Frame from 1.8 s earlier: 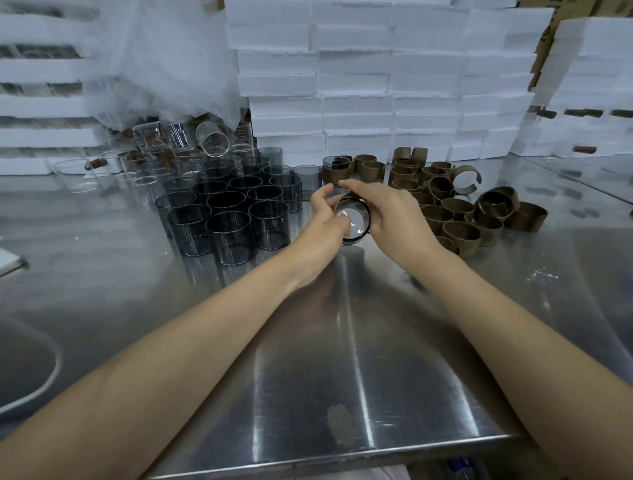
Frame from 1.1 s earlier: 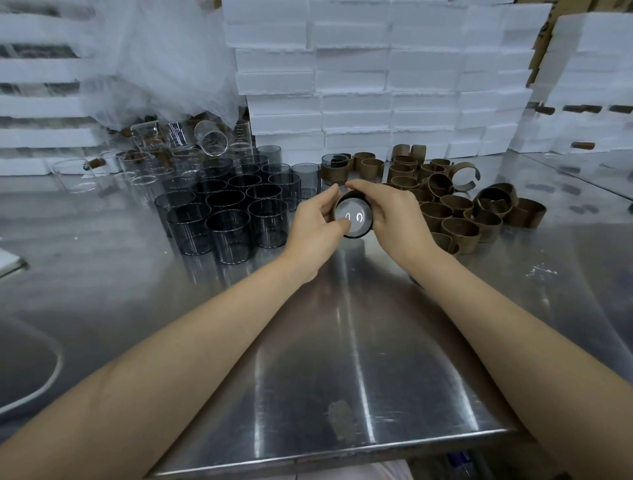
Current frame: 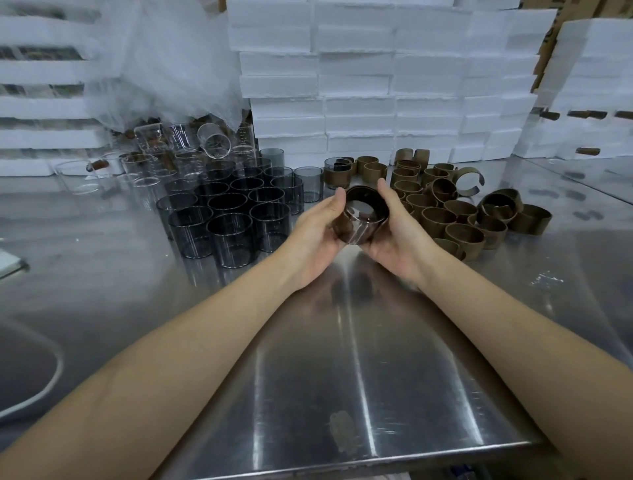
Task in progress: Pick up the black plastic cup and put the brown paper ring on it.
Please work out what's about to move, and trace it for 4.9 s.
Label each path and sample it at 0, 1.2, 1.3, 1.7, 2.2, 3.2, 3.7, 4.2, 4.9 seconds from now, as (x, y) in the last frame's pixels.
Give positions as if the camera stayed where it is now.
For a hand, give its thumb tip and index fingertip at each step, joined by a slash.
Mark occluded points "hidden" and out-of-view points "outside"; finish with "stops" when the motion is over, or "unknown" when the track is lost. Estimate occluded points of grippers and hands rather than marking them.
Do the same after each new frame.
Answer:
black translucent plastic cup: (360, 215) (343, 212) (345, 213) (345, 214) (359, 217) (359, 178) stops
brown paper ring: (360, 217) (343, 211) (345, 212) (345, 214) (359, 226) (359, 182) stops
black translucent plastic cup: (270, 227) (270, 227) (270, 227) (270, 227) (270, 227) (269, 227) (346, 219) (357, 212) (365, 209)
left hand: (344, 193)/(362, 197) (353, 239)/(323, 204) (354, 239)/(323, 203) (353, 240)/(326, 205) (339, 247)/(340, 215) (328, 235)/(320, 211) (352, 222)/(326, 171) (356, 226)/(346, 191) (361, 226)/(352, 191)
right hand: (376, 182)/(346, 191) (352, 239)/(364, 196) (349, 238)/(366, 199) (348, 237)/(366, 201) (348, 242)/(366, 212) (341, 242)/(340, 227) (346, 240)/(357, 204) (341, 236)/(362, 199) (348, 239)/(354, 195)

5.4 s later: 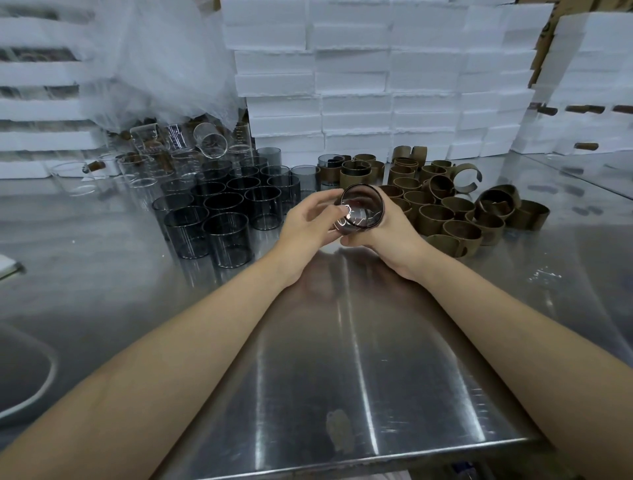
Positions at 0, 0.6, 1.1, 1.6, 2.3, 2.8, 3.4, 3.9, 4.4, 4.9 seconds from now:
black translucent plastic cup: (359, 209) (345, 224) (347, 217) (362, 208) (340, 221) (343, 208) (347, 210) (342, 212) (332, 215) (347, 206)
left hand: (343, 209)/(346, 194) (349, 202)/(339, 200) (366, 232)/(347, 198) (351, 217)/(351, 196) (337, 191)/(338, 204) (350, 199)/(345, 192) (365, 220)/(344, 177) (332, 188)/(346, 190) (345, 195)/(344, 193) (362, 208)/(352, 190)
right hand: (346, 246)/(344, 196) (355, 237)/(334, 197) (349, 234)/(342, 196) (358, 241)/(351, 197) (342, 244)/(335, 197) (332, 241)/(334, 194) (355, 183)/(323, 224) (352, 191)/(329, 228) (347, 192)/(321, 224) (357, 193)/(341, 225)

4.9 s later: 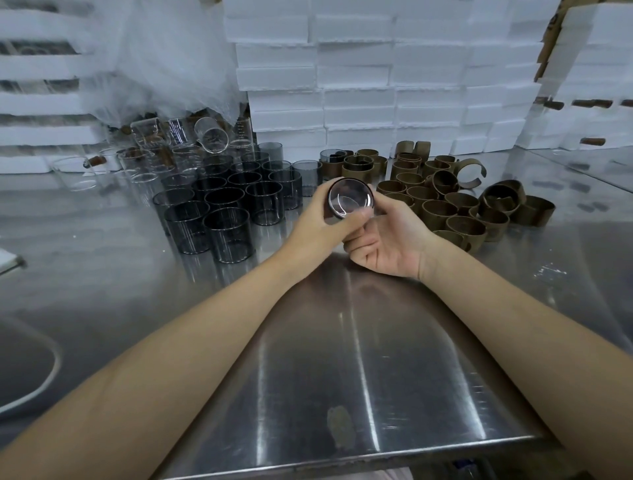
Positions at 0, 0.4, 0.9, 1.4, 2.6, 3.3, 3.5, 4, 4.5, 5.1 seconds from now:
black translucent plastic cup: (349, 201) (346, 202) (359, 196) (347, 209) (354, 208) (351, 204) (341, 204) (336, 203) (326, 204) (321, 207)
brown paper ring: (401, 202) (401, 202) (401, 202) (401, 202) (401, 202) (401, 202) (401, 202) (401, 202) (402, 204) (366, 213)
left hand: (364, 203)/(354, 185) (348, 194)/(350, 185) (341, 183)/(354, 166) (375, 210)/(338, 159) (372, 195)/(370, 213) (355, 196)/(341, 200) (340, 189)/(339, 203) (354, 214)/(315, 174) (334, 195)/(312, 173) (326, 191)/(324, 192)
right hand: (359, 188)/(343, 220) (356, 188)/(338, 221) (333, 215)/(341, 210) (332, 236)/(347, 213) (376, 224)/(363, 229) (342, 224)/(342, 187) (343, 231)/(337, 206) (339, 229)/(338, 194) (333, 221)/(356, 197) (337, 216)/(365, 209)

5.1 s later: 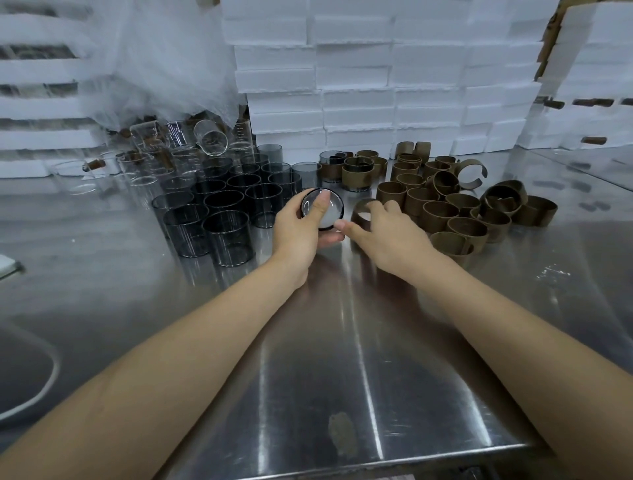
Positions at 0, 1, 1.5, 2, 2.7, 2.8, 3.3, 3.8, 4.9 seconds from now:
black translucent plastic cup: (321, 209) (327, 210) (338, 212) (346, 214) (343, 211) (344, 211) (348, 212) (353, 198) (360, 205)
brown paper ring: (367, 216) (362, 229) (378, 203) (381, 185) (345, 191) (346, 192) (353, 200) (354, 188) (359, 196)
left hand: (326, 193)/(324, 194) (316, 200)/(316, 190) (333, 202)/(334, 189) (327, 177)/(345, 189) (336, 213)/(350, 201) (335, 217)/(352, 199) (333, 223)/(338, 195) (337, 186)/(342, 175) (362, 215)/(339, 185)
right hand: (337, 218)/(365, 211) (370, 218)/(375, 204) (386, 186)/(372, 176) (395, 173)/(389, 155) (360, 199)/(347, 207) (360, 200)/(352, 210) (358, 200)/(350, 190) (369, 168)/(342, 187) (372, 191)/(360, 165)

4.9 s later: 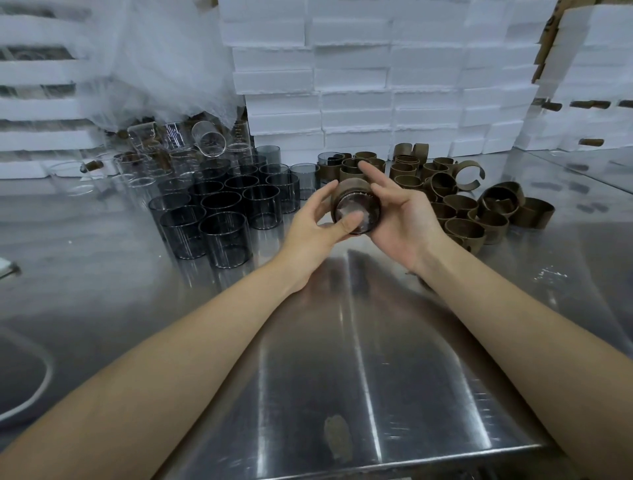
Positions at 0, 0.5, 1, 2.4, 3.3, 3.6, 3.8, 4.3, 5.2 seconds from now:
black translucent plastic cup: (356, 207) (338, 205) (345, 219) (354, 180) stops
brown paper ring: (356, 198) (338, 205) (345, 223) (357, 187) stops
black translucent plastic cup: (226, 240) (226, 240) (226, 240) (284, 223) (353, 205) (355, 204) (358, 204) (351, 209) (344, 210)
left hand: (359, 216)/(336, 187) (345, 234)/(329, 186) (326, 241)/(324, 190) (339, 233)/(352, 208) (360, 225)/(348, 192) (355, 227)/(346, 188) (347, 220)/(344, 187) (329, 198)/(338, 196) (363, 227)/(341, 196)
right hand: (369, 192)/(357, 166) (367, 235)/(349, 183) (347, 244)/(348, 208) (358, 238)/(348, 210) (343, 229)/(354, 182) (338, 230)/(349, 185) (337, 234)/(350, 187) (339, 239)/(342, 190) (335, 238)/(337, 189)

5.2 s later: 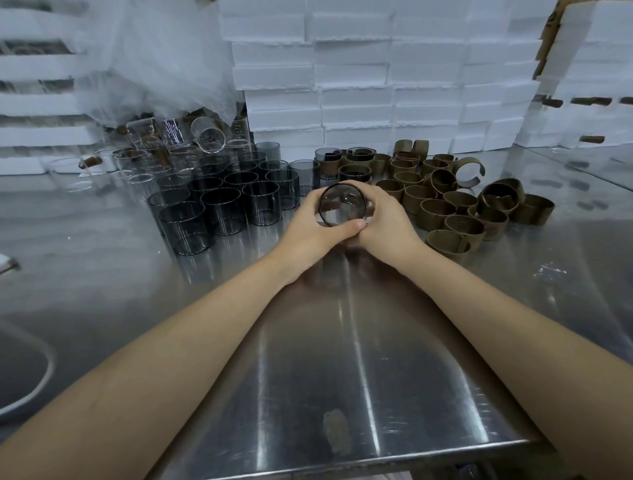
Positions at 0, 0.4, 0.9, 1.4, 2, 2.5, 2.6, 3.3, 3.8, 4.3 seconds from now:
black translucent plastic cup: (343, 206) (353, 199) (347, 197) (341, 202) (336, 206) (328, 210) (328, 211) (340, 200) (348, 200) (345, 205)
left hand: (363, 223)/(341, 192) (344, 207)/(346, 185) (336, 184)/(339, 172) (348, 191)/(349, 181) (363, 211)/(344, 187) (331, 179)/(340, 196) (316, 175)/(336, 203) (345, 196)/(345, 180) (325, 173)/(349, 163) (363, 203)/(322, 152)
right hand: (335, 234)/(336, 185) (337, 233)/(343, 187) (339, 193)/(330, 196) (355, 179)/(317, 219) (349, 181)/(320, 215) (341, 187)/(313, 220) (340, 188)/(316, 223) (351, 180)/(320, 216) (322, 223)/(337, 205) (337, 231)/(350, 212)

